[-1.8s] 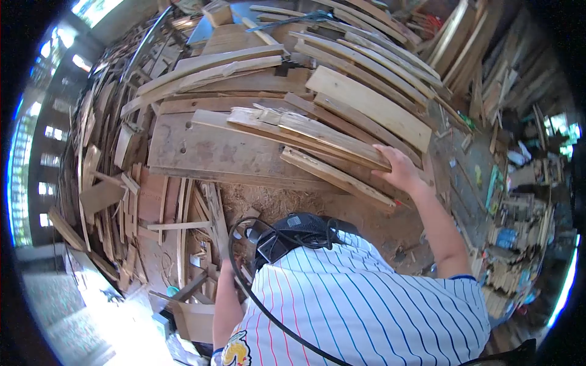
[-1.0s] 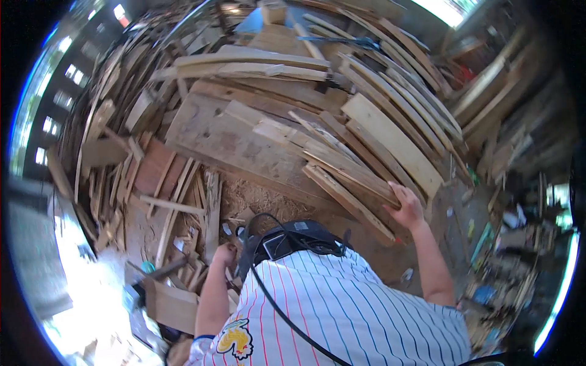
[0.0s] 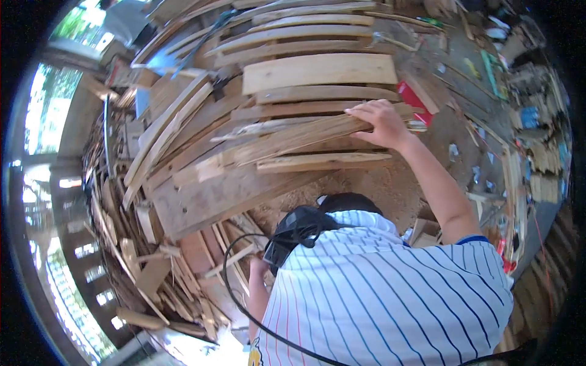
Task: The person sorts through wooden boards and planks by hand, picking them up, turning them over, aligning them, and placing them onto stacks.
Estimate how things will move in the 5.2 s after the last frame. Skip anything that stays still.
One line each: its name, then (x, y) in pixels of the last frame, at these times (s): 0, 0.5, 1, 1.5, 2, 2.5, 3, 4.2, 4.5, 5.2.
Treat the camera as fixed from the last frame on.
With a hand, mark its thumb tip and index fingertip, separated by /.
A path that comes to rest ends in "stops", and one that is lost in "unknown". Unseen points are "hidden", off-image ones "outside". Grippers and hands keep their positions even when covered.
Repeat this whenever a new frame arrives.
bundle of long wooden planks: (288, 140) (283, 144) (350, 142) stops
left hand: (269, 255)/(266, 253) (279, 267)/(280, 265) (282, 268)/(283, 267) (305, 293)/(306, 292) (293, 311)/(294, 310) (285, 319)/(286, 316) (265, 320)/(266, 316) (279, 277)/(276, 274) (309, 224)/(304, 224) (307, 213)/(304, 214)
right hand: (355, 136)/(349, 111) (345, 144)/(330, 104) (304, 149)/(276, 116) (220, 198)/(203, 195) (192, 305)/(189, 306) (191, 328)/(188, 326) (163, 304)/(163, 303) (197, 304)/(200, 306) (214, 303)/(219, 305) (248, 308)/(250, 306)

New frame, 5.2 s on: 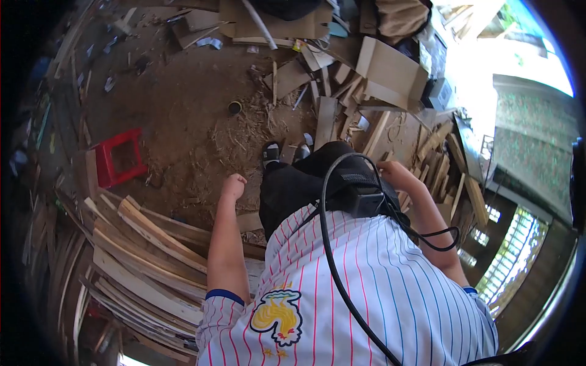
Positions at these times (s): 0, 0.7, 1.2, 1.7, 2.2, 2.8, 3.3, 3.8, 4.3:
left hand: (240, 183)/(244, 182) (225, 151)/(227, 150) (191, 127)/(195, 121) unknown
right hand: (381, 175)/(377, 172) (362, 94)/(361, 97) (293, 44)/(294, 47) (194, 16)/(198, 18) (199, 13)/(203, 14) (129, 14)/(131, 15) (67, 76)/(71, 76) (43, 104)/(46, 102) (37, 108)/(39, 109)

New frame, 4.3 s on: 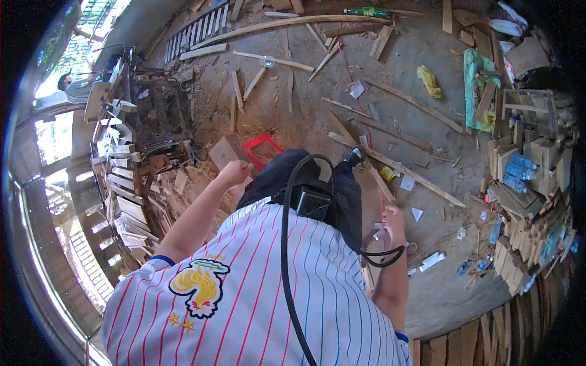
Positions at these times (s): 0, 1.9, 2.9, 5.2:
right hand: (383, 211)/(382, 207) (421, 62)/(419, 64) (426, 7)/(426, 10) outside

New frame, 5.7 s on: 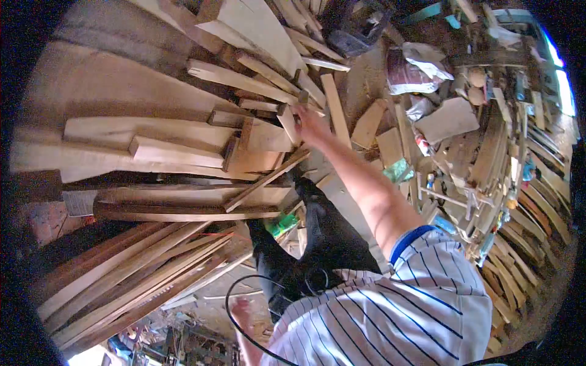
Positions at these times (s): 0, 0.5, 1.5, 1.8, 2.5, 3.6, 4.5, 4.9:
left hand: (236, 300)/(243, 298) (250, 228)/(247, 221) (253, 98)/(252, 85) (257, 115)/(252, 103) (278, 150)/(268, 140) (348, 224)/(342, 224) (413, 220)/(411, 222) (431, 226)/(428, 228)
right hand: (294, 126)/(294, 107) (225, 90)/(222, 69) (268, 121)/(258, 115) (273, 122)/(264, 115) (296, 119)/(290, 115) (358, 224)/(344, 224) (421, 236)/(423, 224) (437, 237)/(436, 228)

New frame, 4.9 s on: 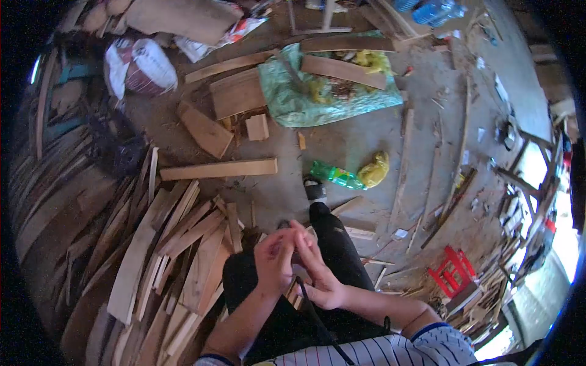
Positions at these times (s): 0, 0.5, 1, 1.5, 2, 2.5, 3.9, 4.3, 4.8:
left hand: (289, 236)/(297, 234) (252, 164)/(268, 167) (151, 99)/(155, 93) (196, 30)/(190, 20) outside outside/(174, 4) (168, 52)/(171, 54) (191, 105)/(189, 97) (203, 93)/(203, 84)
right hand: (295, 290)/(297, 233) (243, 211)/(254, 152) (138, 130)/(154, 88) (241, 58)/(200, 79) (282, 4)/outside outside (166, 5)/(144, 14) (183, 96)/(186, 99) (258, 145)/(265, 144)

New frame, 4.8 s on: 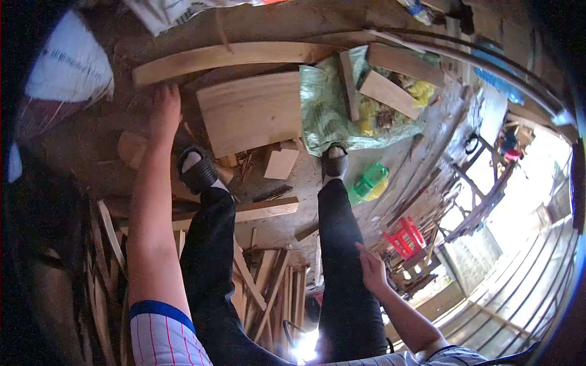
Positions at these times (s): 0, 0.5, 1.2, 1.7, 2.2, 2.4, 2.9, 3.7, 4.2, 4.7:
curved light wooden plank: (236, 55) (230, 80) (330, 192) (419, 192) (488, 251) (481, 288) outside outside (414, 334) (432, 319)
tapered weathered wooden plank: (233, 74) (227, 119) (257, 266) outside hidden outside outside (453, 315) (465, 283) (472, 284)
left hand: (177, 104)/(175, 83) (190, 169)/(174, 141) (239, 301)/(220, 295) outside unknown
right hand: (361, 255)/(359, 245) (355, 249)/(356, 230) (349, 290)/(305, 306) (450, 262)/(460, 251) (507, 286)/(510, 278) (490, 318)/(495, 312) outside outside (405, 347)/(406, 341) (430, 327)/(427, 321)

